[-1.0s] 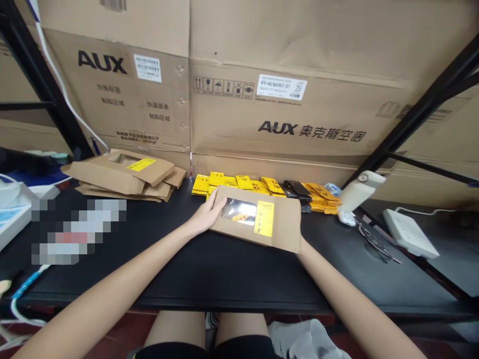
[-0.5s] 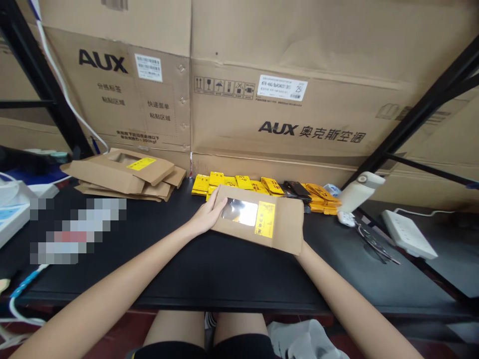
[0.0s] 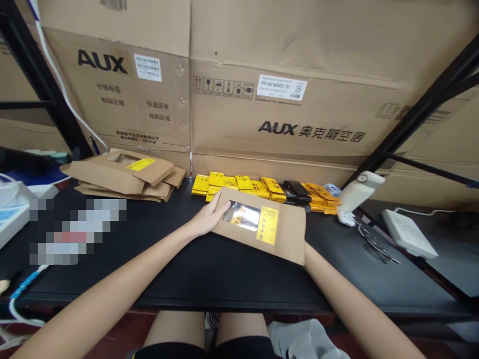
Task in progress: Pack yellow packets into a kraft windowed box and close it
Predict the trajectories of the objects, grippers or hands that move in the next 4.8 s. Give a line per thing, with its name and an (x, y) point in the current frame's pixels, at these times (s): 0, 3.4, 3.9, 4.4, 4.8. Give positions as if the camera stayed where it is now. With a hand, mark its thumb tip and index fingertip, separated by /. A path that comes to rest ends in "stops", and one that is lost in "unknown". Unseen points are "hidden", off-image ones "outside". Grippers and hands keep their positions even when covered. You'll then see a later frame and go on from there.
kraft windowed box with yellow label: (257, 224) (270, 244) (264, 222) (255, 206) (256, 206)
left hand: (229, 200)/(225, 186) (241, 224)/(236, 191) (237, 209)/(231, 187) (228, 196)/(224, 186) (229, 198)/(225, 187)

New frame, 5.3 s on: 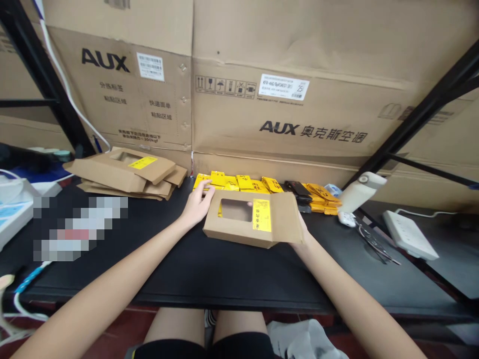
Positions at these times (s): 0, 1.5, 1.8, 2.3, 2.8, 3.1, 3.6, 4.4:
kraft windowed box with yellow label: (251, 217) (249, 219) (248, 220) (235, 217) (235, 217) (232, 221) stops
yellow packet: (202, 181) (202, 181) (200, 179) (187, 166) (207, 173) (223, 182) (240, 210) (241, 207)
left hand: (214, 187)/(213, 182) (202, 201)/(198, 186) (202, 195)/(194, 172) (192, 177)/(166, 151) (199, 176)/(187, 159) (217, 184)/(209, 174) (231, 205)/(230, 199) (213, 193)/(203, 201)
right hand: (282, 194)/(273, 207) (276, 194)/(262, 201) (277, 195)/(259, 200) (266, 204)/(263, 204) (268, 202)/(269, 202) (266, 200)/(266, 201) (254, 217)/(255, 197) (253, 219)/(254, 206)

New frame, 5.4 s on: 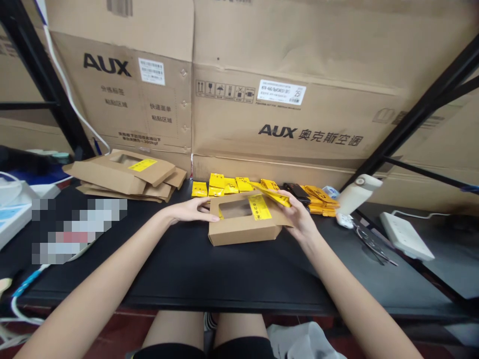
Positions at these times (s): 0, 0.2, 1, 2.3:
kraft windowed box with yellow label: (245, 217) (249, 219) (235, 212) (232, 215)
left hand: (217, 222)/(224, 203) (220, 224)/(227, 200) (209, 190)/(213, 179) (208, 182)/(207, 179)
right hand: (286, 197)/(278, 192) (298, 195)/(284, 189) unknown

